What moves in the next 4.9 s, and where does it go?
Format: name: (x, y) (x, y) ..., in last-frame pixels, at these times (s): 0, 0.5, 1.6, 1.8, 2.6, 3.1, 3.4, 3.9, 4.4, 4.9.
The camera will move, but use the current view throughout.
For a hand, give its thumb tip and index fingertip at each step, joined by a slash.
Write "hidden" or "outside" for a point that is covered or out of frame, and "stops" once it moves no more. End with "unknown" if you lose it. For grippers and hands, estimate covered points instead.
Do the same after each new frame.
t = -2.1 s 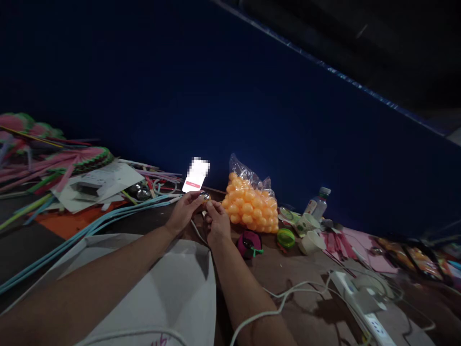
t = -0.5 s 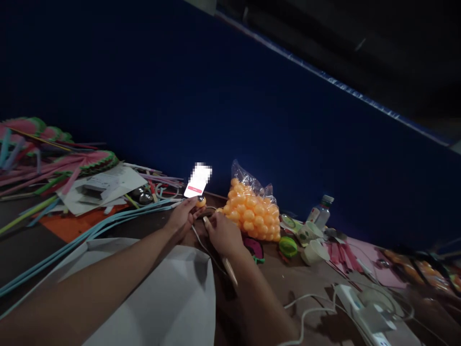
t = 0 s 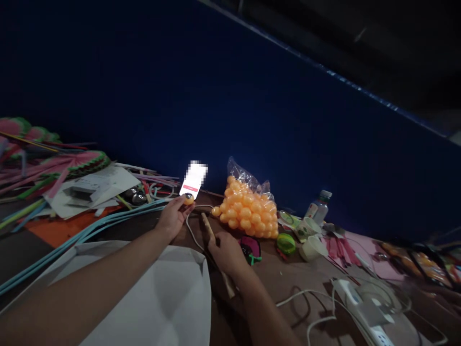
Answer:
wooden-handled hammer: (213, 239) (212, 223) (209, 225) (207, 227) (211, 224) stops
right hand: (212, 240)/(213, 245) (214, 231)/(210, 235) (211, 234)/(205, 237) (210, 234)/(205, 237) (212, 234)/(207, 231) (212, 233)/(206, 233) (211, 234)/(205, 235) (211, 235)/(206, 234) (213, 234)/(207, 229) (210, 235)/(204, 230)

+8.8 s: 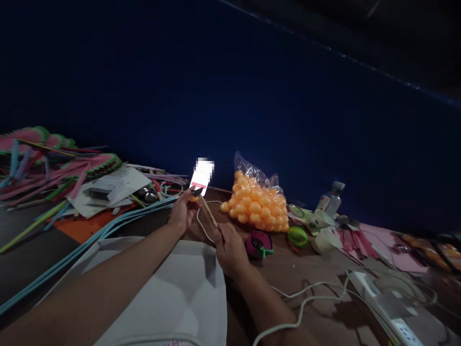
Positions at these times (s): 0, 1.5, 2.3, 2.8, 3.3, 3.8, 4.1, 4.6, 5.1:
wooden-handled hammer: (214, 224) (220, 221) (213, 222) (215, 221) (215, 223) (213, 223) (213, 223) (222, 222) (223, 236)
right hand: (218, 230)/(213, 227) (223, 225)/(219, 231) (218, 232)/(213, 227) (219, 231)/(214, 226) (220, 230)/(214, 226) (218, 231)/(213, 227) (219, 231)/(213, 226) (224, 225)/(220, 228) (225, 230)/(223, 228)

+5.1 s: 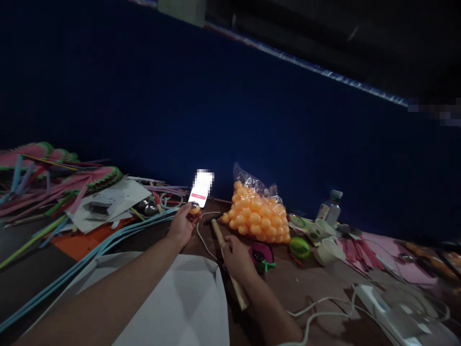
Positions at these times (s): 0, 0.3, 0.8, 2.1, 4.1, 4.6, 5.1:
wooden-handled hammer: (223, 249) (218, 252) (222, 263) stops
right hand: (225, 243)/(223, 240) (221, 251)/(222, 249) (236, 239)/(233, 241) (266, 256)/(264, 260) (192, 239)/(187, 235) (183, 250)/(183, 243) (194, 243)/(190, 240)

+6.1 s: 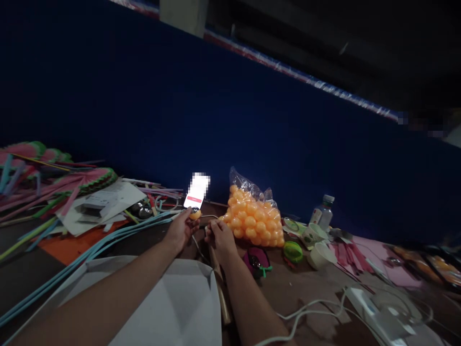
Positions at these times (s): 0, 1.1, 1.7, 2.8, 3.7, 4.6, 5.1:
small orange ball with metal cap: (195, 213) (203, 214) (208, 214) stops
left hand: (192, 209)/(196, 210) (200, 210)/(205, 206) (205, 215)/(209, 208) stops

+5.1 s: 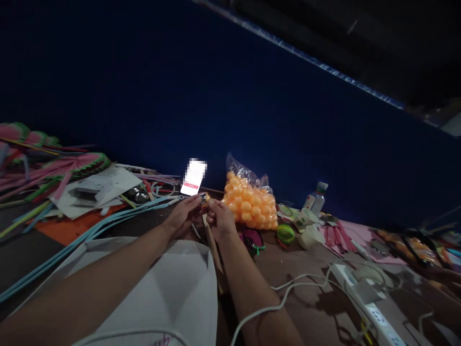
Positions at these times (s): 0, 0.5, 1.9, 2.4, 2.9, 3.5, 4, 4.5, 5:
wooden-handled hammer: (214, 247) (214, 247) (214, 247) (214, 247) (214, 247) (214, 247) (214, 247) (215, 244) (211, 217)
small orange ball with metal cap: (205, 199) (204, 199) (205, 199) (205, 199) (205, 201) (205, 203) (203, 200) (191, 196) (189, 199)
left hand: (203, 199)/(207, 194) (203, 199)/(206, 194) (202, 199)/(206, 194) (203, 200)/(206, 194) (204, 201)/(207, 196) (204, 203)/(207, 197) (200, 198)/(205, 196) (188, 193)/(189, 193) (186, 194)/(187, 194)

